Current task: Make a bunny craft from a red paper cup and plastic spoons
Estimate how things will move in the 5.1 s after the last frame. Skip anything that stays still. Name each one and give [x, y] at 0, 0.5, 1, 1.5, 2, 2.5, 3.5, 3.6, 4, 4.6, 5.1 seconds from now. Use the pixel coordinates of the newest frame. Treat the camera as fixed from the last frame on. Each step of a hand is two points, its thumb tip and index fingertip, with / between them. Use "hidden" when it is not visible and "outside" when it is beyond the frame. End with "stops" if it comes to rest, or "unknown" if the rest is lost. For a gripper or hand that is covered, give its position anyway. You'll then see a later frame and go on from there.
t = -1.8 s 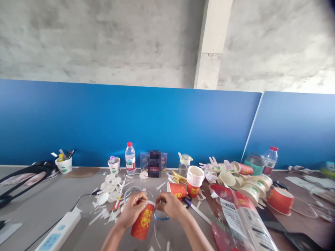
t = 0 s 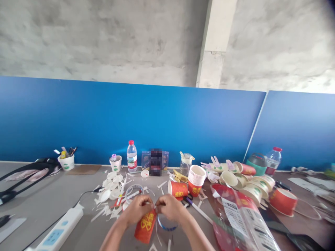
red paper cup with gold print: [146, 224] [146, 225] [146, 221] [147, 223] [149, 213] [153, 198] [150, 194] [150, 195] [149, 195] [150, 193] [150, 192]
left hand: [154, 206]/[151, 212] [151, 208]/[153, 207] [152, 202]/[154, 203] [148, 205]/[152, 207] [150, 195]/[155, 192] [153, 196]/[157, 201] [150, 195]/[152, 202] [151, 195]/[152, 201] [150, 195]/[152, 202] stops
right hand: [157, 211]/[153, 212] [159, 213]/[157, 214] [159, 210]/[159, 213] [158, 212]/[157, 213] [161, 206]/[156, 208] [159, 198]/[156, 203] [159, 198]/[154, 195] [159, 197]/[154, 196] [159, 197]/[155, 199] stops

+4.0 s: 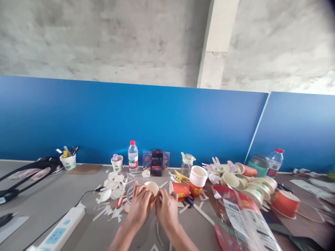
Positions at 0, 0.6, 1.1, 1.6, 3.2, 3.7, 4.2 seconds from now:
left hand: [151, 195]/[153, 202] [151, 196]/[154, 202] [150, 195]/[154, 200] [152, 194]/[155, 200] [149, 193]/[153, 196] [143, 191]/[146, 190] [145, 191]/[148, 192]
right hand: [161, 197]/[157, 199] [160, 197]/[155, 201] [160, 197]/[155, 201] [160, 193]/[154, 195] [166, 184]/[166, 187] unknown

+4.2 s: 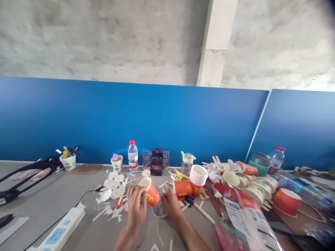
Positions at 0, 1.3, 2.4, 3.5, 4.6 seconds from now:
red paper cup with gold print: [150, 192] [155, 204] [153, 194] [150, 191] [150, 192]
left hand: [145, 191]/[147, 192] [153, 195]/[154, 191] [150, 190]/[151, 194] [151, 196]/[157, 195] [152, 196]/[158, 195]

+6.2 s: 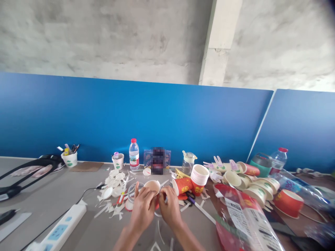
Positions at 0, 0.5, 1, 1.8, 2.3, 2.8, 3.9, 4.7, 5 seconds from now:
red paper cup with gold print: [152, 195] [155, 199] [153, 197] [152, 197] [152, 197] [152, 196] [152, 202] [151, 207] [151, 210]
left hand: [153, 194]/[159, 198] [152, 193]/[157, 196] [151, 194]/[157, 198] [151, 194]/[158, 197] [151, 194]/[157, 196] [152, 194]/[157, 196] [146, 189]/[145, 192] [145, 191]/[145, 194] [147, 189]/[148, 195]
right hand: [162, 193]/[160, 199] [160, 191]/[158, 194] [158, 192]/[157, 193] [160, 190]/[158, 195] [158, 193]/[157, 195] [158, 193]/[156, 197] [169, 184]/[172, 189] [166, 189]/[158, 191] [160, 191]/[160, 198]

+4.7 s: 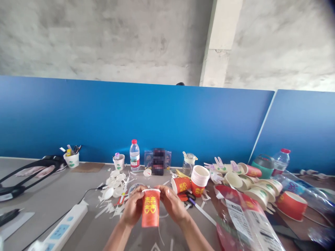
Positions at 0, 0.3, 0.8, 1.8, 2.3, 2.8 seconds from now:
red paper cup with gold print: [151, 208] [151, 211] [154, 213] [156, 207] [154, 196] [129, 181]
left hand: [146, 191]/[145, 195] [147, 190]/[148, 195] [150, 192]/[151, 197] [147, 188]/[153, 189] [154, 195]/[156, 188] [136, 180]/[130, 176]
right hand: [166, 190]/[158, 192] [160, 192]/[160, 199] [163, 193]/[163, 201] [166, 192]/[163, 193] [172, 184]/[166, 182] [160, 195]/[159, 191]

